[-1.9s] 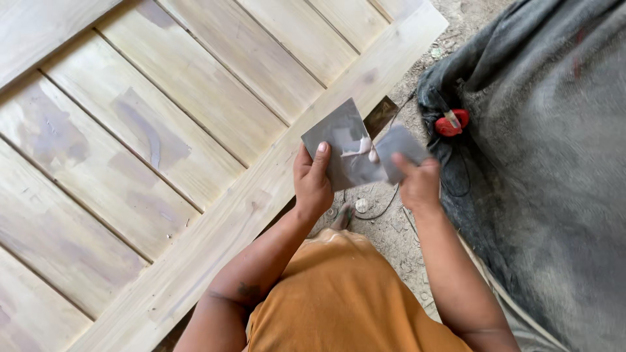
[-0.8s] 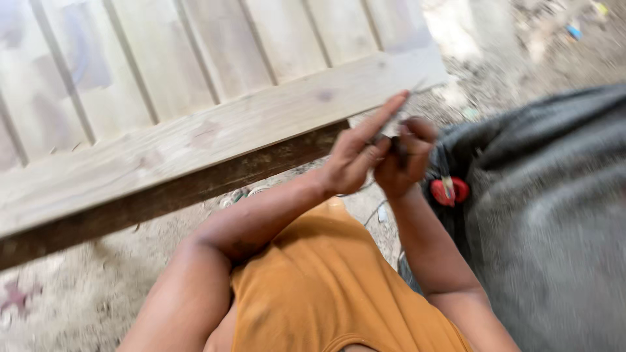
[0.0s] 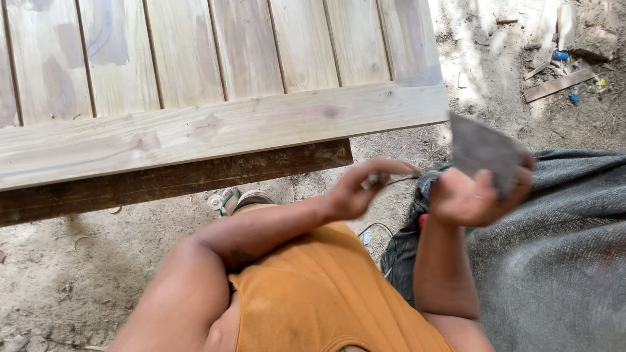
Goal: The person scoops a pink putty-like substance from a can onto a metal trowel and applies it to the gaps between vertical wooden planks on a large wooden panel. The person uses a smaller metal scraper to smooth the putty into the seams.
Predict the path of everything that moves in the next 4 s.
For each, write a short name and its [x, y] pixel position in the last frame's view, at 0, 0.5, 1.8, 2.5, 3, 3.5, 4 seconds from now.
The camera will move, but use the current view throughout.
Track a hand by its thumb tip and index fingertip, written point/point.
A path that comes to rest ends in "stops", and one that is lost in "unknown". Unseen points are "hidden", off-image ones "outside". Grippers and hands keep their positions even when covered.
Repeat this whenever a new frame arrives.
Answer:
large metal putty plate: [393, 180] [362, 161] [304, 96] [188, 53] [111, 54] [138, 77] [130, 73]
small metal scraper: [485, 153] [368, 210] hidden [201, 42] [197, 23] [198, 21] [212, 64]
left hand: [384, 173]/[399, 158] [360, 122]/[375, 131] [280, 70]/[291, 68] [169, 44]/[187, 47] [89, 53]/[104, 48] [122, 77]/[134, 71] [112, 75]/[125, 65]
right hand: [487, 179]/[494, 167] [379, 225]/[376, 208] [349, 75]/[326, 74] [207, 53]/[194, 40] [197, 23]/[195, 24] [203, 17]/[198, 18] [209, 57]/[205, 58]

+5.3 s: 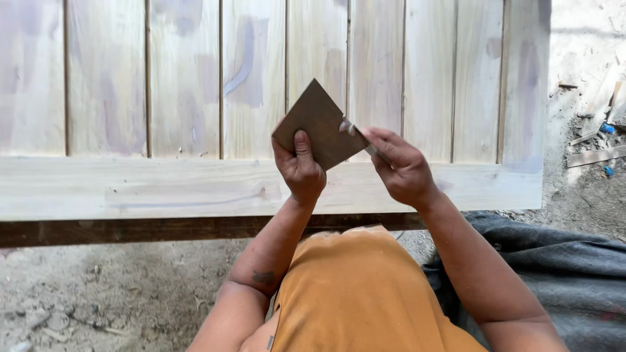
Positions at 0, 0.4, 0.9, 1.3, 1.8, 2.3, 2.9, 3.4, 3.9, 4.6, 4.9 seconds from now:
large metal putty plate: [319, 127] [402, 180] [351, 150] [394, 180] [441, 203] [552, 256] outside [617, 133] [625, 51] outside outside
small metal scraper: [371, 147] [452, 143] [433, 187] [455, 250] [493, 285] [553, 326] [616, 268] outside outside outside outside
left hand: [301, 135]/[297, 119] [379, 155]/[383, 141] [330, 139]/[342, 132] [379, 172]/[388, 165] [438, 192]/[437, 186] [551, 241]/[550, 240] outside/[623, 184] [608, 122]/[605, 122] [624, 55]/[613, 49] outside outside
right hand: [377, 156]/[366, 136] [476, 103]/[426, 85] [431, 184]/[432, 171] [459, 245]/[462, 236] [516, 281]/[503, 267] [575, 311]/[559, 296] outside/[625, 257] outside outside outside outside

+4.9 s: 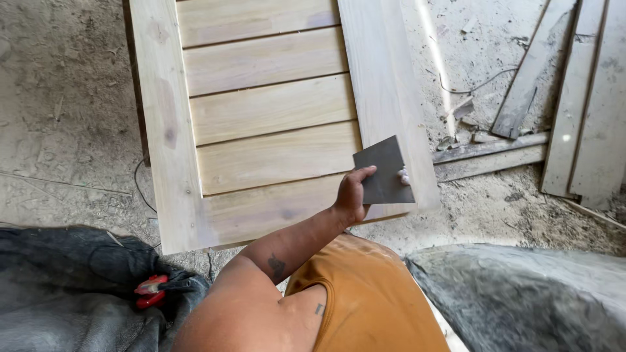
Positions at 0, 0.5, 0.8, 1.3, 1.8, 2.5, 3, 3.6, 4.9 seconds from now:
large metal putty plate: [383, 172] [371, 169] [364, 194] [429, 221] [510, 182] [527, 164] [336, 236] [350, 233] [277, 280]
small metal scraper: [469, 261] [498, 215] [503, 174] [477, 169] [515, 235] [520, 197] [522, 178] [501, 184] [331, 165]
left hand: [371, 166]/[381, 164] [362, 173]/[369, 165] [352, 201]/[352, 190] [419, 221]/[410, 205] [488, 185]/[483, 166] [511, 175]/[503, 156] [326, 248]/[318, 236] [337, 242]/[334, 230] [277, 288]/[284, 289]
right hand: [508, 295]/[502, 282] [529, 201]/[508, 194] [520, 151]/[502, 151] [481, 138]/[449, 146] [522, 146]/[457, 128] [525, 123]/[489, 134] [527, 168]/[523, 157] [503, 176]/[499, 169] [329, 161]/[333, 163]

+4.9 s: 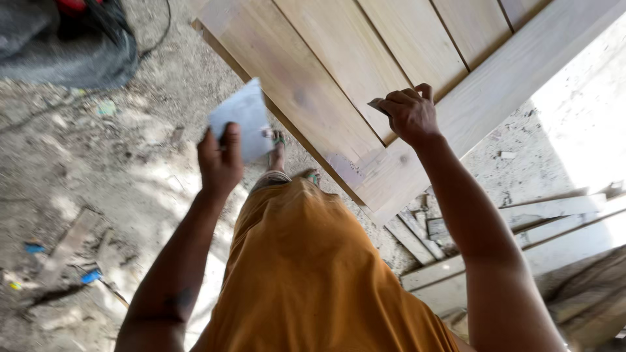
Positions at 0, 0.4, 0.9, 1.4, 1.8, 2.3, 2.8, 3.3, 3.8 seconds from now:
large metal putty plate: [241, 123] [182, 130] [177, 157] [201, 184] [218, 216] [321, 192] [364, 197] [263, 256] [347, 188]
small metal scraper: [379, 106] [361, 102] [351, 83] [369, 96] [350, 80] [386, 148] [387, 100] [390, 125] [393, 217]
left hand: [235, 129]/[235, 136] [170, 135]/[178, 137] [167, 163]/[177, 165] [190, 190]/[197, 188] [209, 228]/[213, 219] [302, 190]/[303, 175] [346, 202]/[349, 179] [245, 266]/[243, 251] [337, 214]/[320, 186]
right hand: [384, 101]/[383, 107] [371, 98]/[366, 101] [356, 81]/[356, 75] [375, 87]/[379, 84] [356, 73]/[358, 70] [399, 119]/[356, 103] [398, 103]/[393, 101] [397, 122]/[385, 124] [400, 215]/[398, 208]

